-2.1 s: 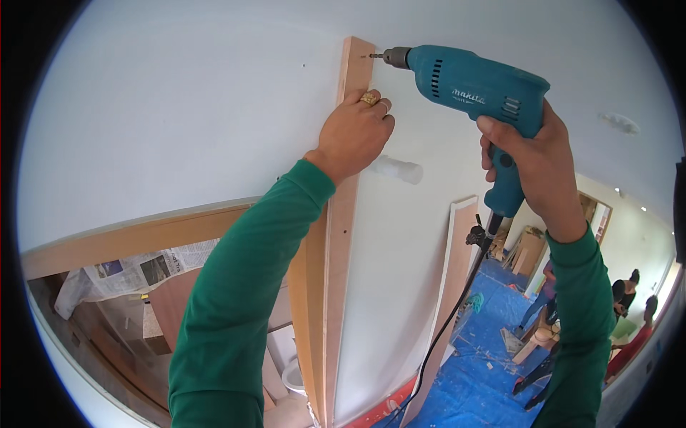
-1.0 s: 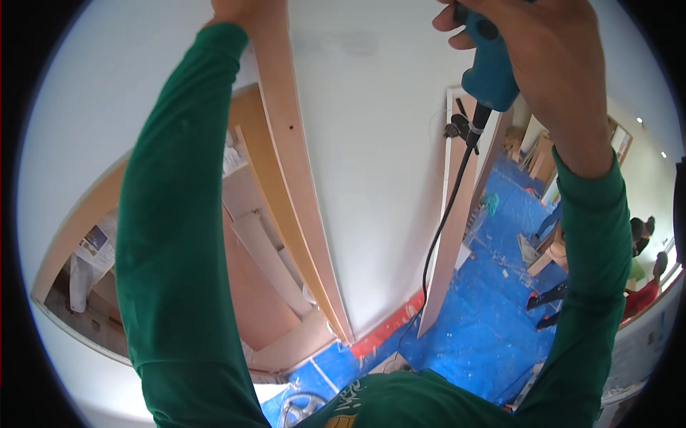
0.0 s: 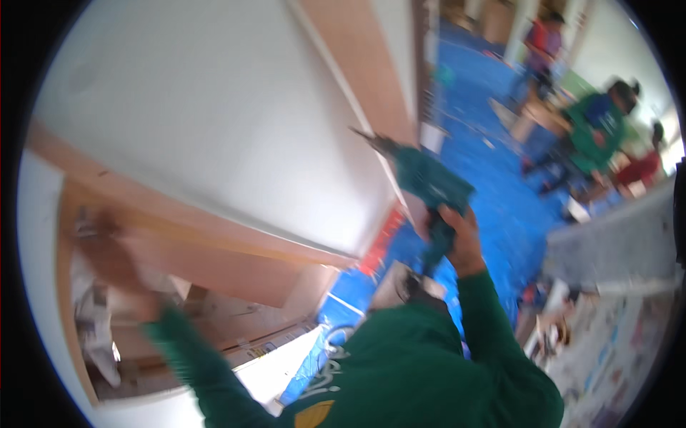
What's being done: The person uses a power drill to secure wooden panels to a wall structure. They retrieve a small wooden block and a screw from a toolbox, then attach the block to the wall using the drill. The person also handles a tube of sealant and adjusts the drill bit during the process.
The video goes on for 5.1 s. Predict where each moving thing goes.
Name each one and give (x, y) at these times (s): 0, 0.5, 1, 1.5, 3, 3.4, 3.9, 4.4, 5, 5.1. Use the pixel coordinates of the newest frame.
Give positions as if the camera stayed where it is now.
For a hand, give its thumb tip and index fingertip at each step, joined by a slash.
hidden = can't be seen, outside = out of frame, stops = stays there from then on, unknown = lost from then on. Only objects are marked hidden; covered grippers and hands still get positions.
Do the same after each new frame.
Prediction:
teal corded power drill: (429, 187) (399, 237) (373, 276) (354, 304) (383, 357) (377, 372) (386, 373) (390, 372) (416, 365) (416, 366)
right hand: (448, 209)/(442, 199) (403, 249)/(399, 234) (357, 288)/(347, 268) (376, 313)/(356, 290) (437, 300)/(437, 299) (442, 316)/(442, 313) (455, 306)/(459, 307) (426, 226)/(428, 226) (459, 264)/(461, 263) (463, 269)/(464, 267)

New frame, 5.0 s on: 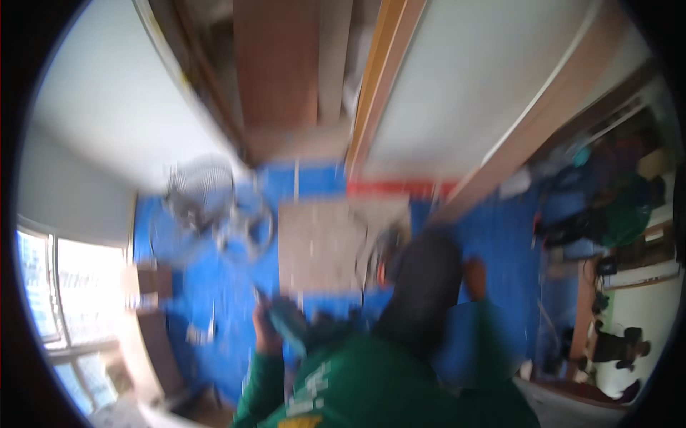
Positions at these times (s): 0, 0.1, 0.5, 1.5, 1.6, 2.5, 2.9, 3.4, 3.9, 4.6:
teal corded power drill: (295, 324) (292, 328) (291, 320) (367, 344) (373, 342) (347, 349) (344, 333) (344, 263) (348, 248) (353, 246)
left hand: (261, 304)/(280, 299) (260, 303)/(278, 296) (271, 305)/(286, 293) (353, 333)/(350, 332) (358, 331)/(356, 331) (324, 361)/(319, 349) (291, 383)/(294, 372) (290, 396)/(294, 393) outside (226, 383)/(232, 383)
right hand: (462, 263)/(463, 266) (453, 277)/(455, 276) (483, 280)/(482, 276) (372, 251)/(370, 251) (376, 253)/(374, 253) (365, 357)/(353, 341) (364, 335)/(351, 319) (349, 256)/(345, 254) (354, 245)/(351, 247) (338, 278)/(343, 276)

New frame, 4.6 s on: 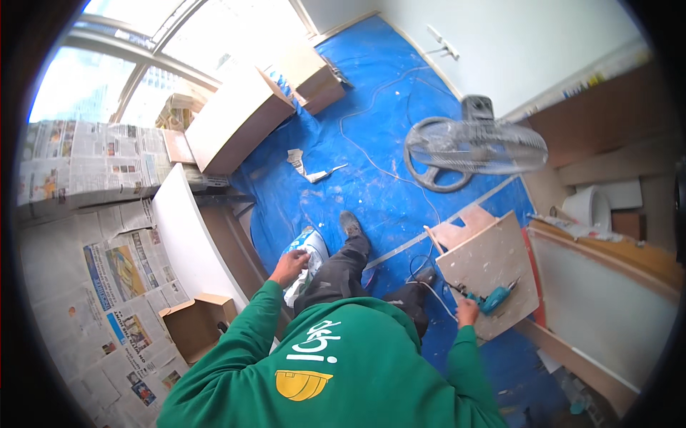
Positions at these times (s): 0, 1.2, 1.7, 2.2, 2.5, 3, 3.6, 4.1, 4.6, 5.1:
small plywood step stool: (305, 73) (305, 73) (297, 77) (301, 77) (304, 77) (377, 56) (388, 59) (379, 47) stops
caulking gun with sealant tube: (339, 73) (339, 73) (339, 73) (339, 73) (339, 73) (339, 73) (339, 73) (334, 69) (362, 44) (378, 38)
left hand: (308, 256)/(307, 255) (291, 103)/(284, 109) (299, 84)/(294, 99) (296, 84)/(292, 95) (297, 84)/(298, 91) (300, 100)/(298, 112) (328, 109)/(328, 120) (326, 96)/(327, 106) (329, 95)/(331, 105) (322, 103)/(328, 115)
right hand: (461, 298)/(462, 300) (330, 85)/(340, 81) (316, 72)/(326, 66) (318, 69)/(327, 67) (315, 62)/(328, 70) (387, 46)/(391, 62) (401, 50)/(409, 61) (334, 71)/(343, 75) (359, 51)/(369, 50) (377, 50)/(386, 41)

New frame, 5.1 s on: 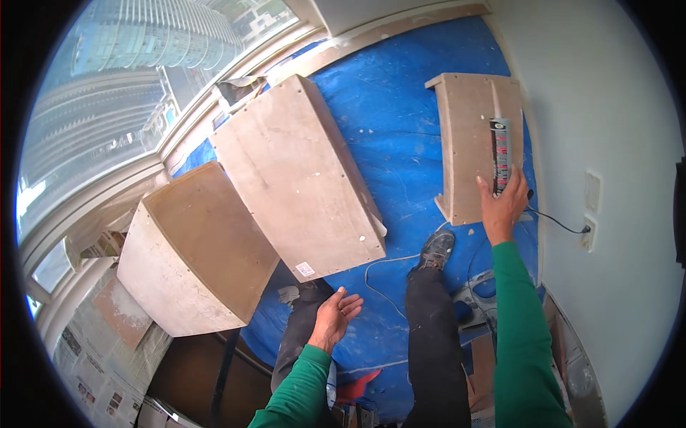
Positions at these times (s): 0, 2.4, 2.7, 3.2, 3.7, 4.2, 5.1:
hinged plywood toolbox lid: (295, 180) (268, 105) (257, 106) (257, 105) (257, 105) (261, 101) (248, 119)
left hand: (341, 287)/(349, 292) (166, 216)/(196, 195) (389, 300)/(386, 288) (403, 302)/(398, 291) (398, 296)/(396, 286) (396, 300)/(394, 290) (392, 290)/(388, 283)
right hand: (482, 178)/(511, 164) outside outside outside outside outside (361, 187)/(355, 171)

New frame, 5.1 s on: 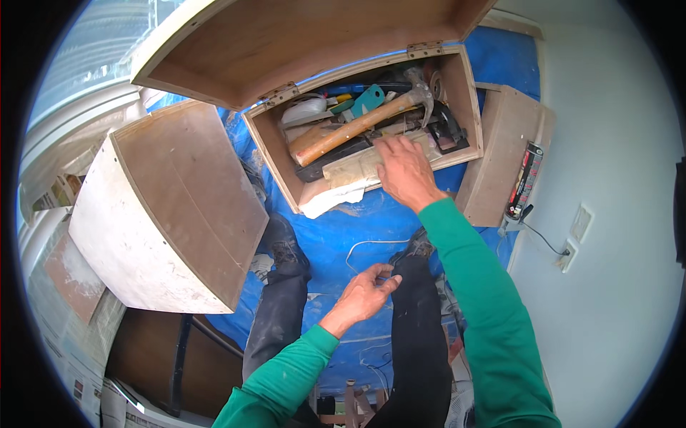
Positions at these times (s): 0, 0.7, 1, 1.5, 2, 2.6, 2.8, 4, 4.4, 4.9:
wooden block: (377, 163) (387, 195) (381, 276) (371, 259) (365, 258) (370, 253) (369, 254) (357, 260) (358, 277) (363, 309)
long white paper-wrapped item: (338, 197) (338, 197) (338, 197) (385, 159) (369, 89) (378, 101) stops
dark hand saw: (332, 159) (332, 159) (332, 159) (332, 159) (332, 159) (332, 159) (352, 146) (313, 72) (329, 66) (329, 66)
claw hammer with wooden handle: (364, 122) (364, 122) (364, 122) (364, 122) (364, 122) (364, 122) (364, 122) (364, 122) (384, 111) (340, 100)
left hand: (398, 280)/(388, 270) (399, 279)/(390, 272) (369, 269)/(366, 254) (354, 174)/(352, 166) (306, 114)/(304, 104) (357, 170)/(360, 160) (358, 167)/(354, 158) (288, 110)/(283, 98) (379, 167)/(394, 160) (352, 159)/(366, 157)
right hand: (384, 164)/(381, 145) (413, 206)/(399, 182) (399, 285)/(402, 257) (376, 282)/(391, 261) (375, 285)/(388, 264) (380, 287)/(394, 265) (379, 287)/(394, 266) (374, 291)/(384, 267) (373, 302)/(382, 283) (368, 317)/(370, 305)

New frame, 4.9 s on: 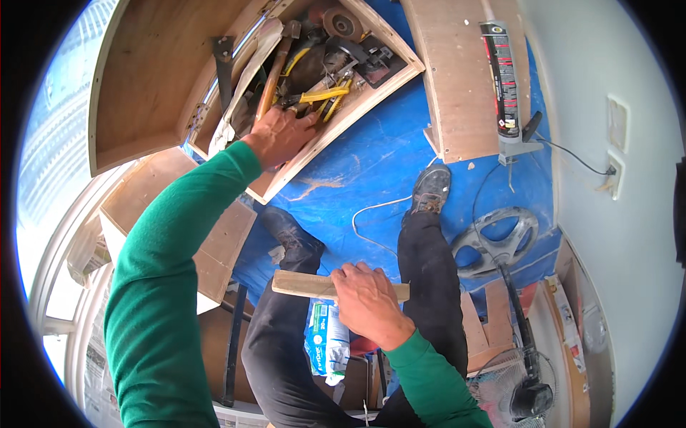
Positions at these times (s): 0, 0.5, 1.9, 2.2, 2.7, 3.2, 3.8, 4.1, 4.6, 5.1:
wooden block: (340, 287) (347, 288) (350, 301) (350, 302) (353, 307) (358, 308) (356, 308) stops
yellow utility knife: (324, 94) (324, 94) (324, 94) (332, 91) (317, 81) (332, 69) stops
left hand: (293, 135)/(312, 126) (278, 145)/(295, 134) (325, 121)/(333, 113) (305, 120)/(315, 103) (312, 98)/(307, 101) (317, 95)/(316, 96) (320, 97)/(317, 100) (319, 95)/(317, 97) (323, 95)/(319, 95) (343, 93)/(339, 88)
right hand: (342, 296)/(342, 282) (348, 299)/(348, 283) (347, 300)/(346, 292) (338, 301)/(340, 294) (339, 307)/(344, 301) (347, 308)/(349, 301) (343, 307)/(347, 303) stops

